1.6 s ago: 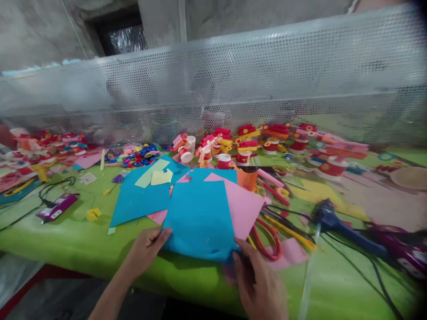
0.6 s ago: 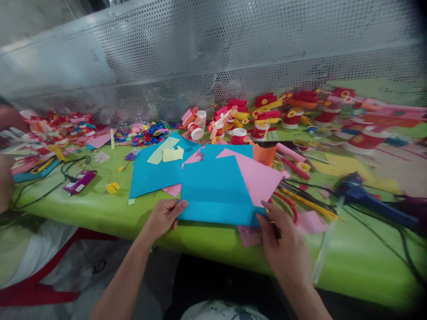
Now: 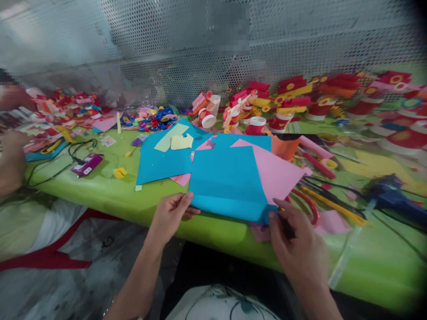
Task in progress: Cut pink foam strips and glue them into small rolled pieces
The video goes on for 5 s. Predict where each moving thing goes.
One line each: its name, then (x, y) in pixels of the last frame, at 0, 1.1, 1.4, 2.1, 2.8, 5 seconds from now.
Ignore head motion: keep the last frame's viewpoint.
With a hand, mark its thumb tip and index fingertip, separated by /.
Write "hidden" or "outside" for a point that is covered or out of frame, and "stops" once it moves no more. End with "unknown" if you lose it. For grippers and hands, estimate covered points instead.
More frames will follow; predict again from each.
blue rectangular craft sheet: (227, 180) (224, 181) (225, 181) (224, 180) (225, 179) (230, 193)
left hand: (195, 193)/(192, 208) (182, 189)/(183, 185) (181, 185)/(179, 182) (191, 200)/(187, 180) (193, 194)/(187, 196) (187, 205)/(188, 211)
right hand: (270, 212)/(272, 200) (266, 214)/(266, 205) (266, 213)/(265, 205) (266, 213)/(265, 205) (290, 220)/(284, 226) (286, 238)/(315, 209)

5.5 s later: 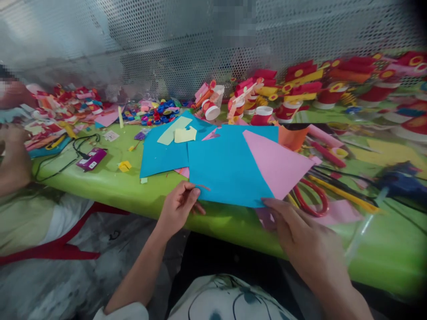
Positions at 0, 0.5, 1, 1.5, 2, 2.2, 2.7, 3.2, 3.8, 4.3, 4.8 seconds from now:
left hand: (199, 189)/(200, 195) (196, 192)/(189, 190) (196, 207)/(199, 194) (196, 206)/(195, 192) (196, 207)/(194, 197) (193, 205)/(192, 197) (192, 202)/(192, 198) (192, 203)/(192, 198) (189, 196)/(188, 202) (187, 190)/(185, 200) (181, 193)/(185, 190)
right hand: (277, 212)/(266, 202) (263, 203)/(265, 194) (258, 204)/(265, 192) (239, 207)/(232, 199) (238, 207)/(234, 199) (241, 206)/(239, 198) (271, 203)/(273, 184) (265, 200)/(266, 193) (261, 202)/(263, 206) (256, 191)/(256, 194) (256, 191)/(257, 196)

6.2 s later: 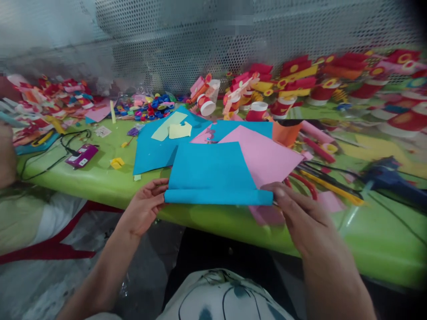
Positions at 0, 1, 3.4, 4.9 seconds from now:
blue rectangular craft sheet: (211, 175) (216, 139) (237, 154) (233, 167)
left hand: (172, 193)/(169, 181) (162, 196)/(152, 184) (189, 197)/(191, 199) (181, 190)/(186, 199)
right hand: (272, 195)/(260, 192) (273, 206)/(271, 206) (275, 204)/(276, 199) (276, 214)/(281, 204)

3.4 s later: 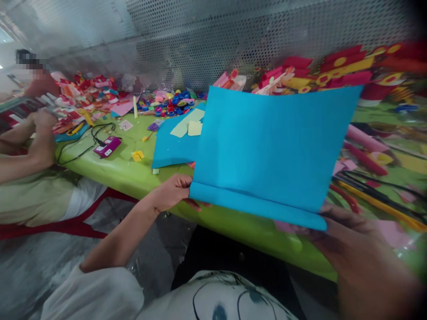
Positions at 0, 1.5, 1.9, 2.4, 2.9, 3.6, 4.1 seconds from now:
blue rectangular craft sheet: (264, 156) (257, 169) (255, 185) (255, 185) (255, 188) (257, 186) (253, 187)
left hand: (207, 196)/(209, 199) (200, 189)/(202, 198) (203, 193)/(204, 197) (201, 194)/(208, 191) (203, 194)/(213, 201) (203, 195)/(214, 200) (199, 191)/(209, 193)
right hand: (306, 215)/(307, 209) (304, 226)/(312, 215) (307, 226)/(313, 211) unknown

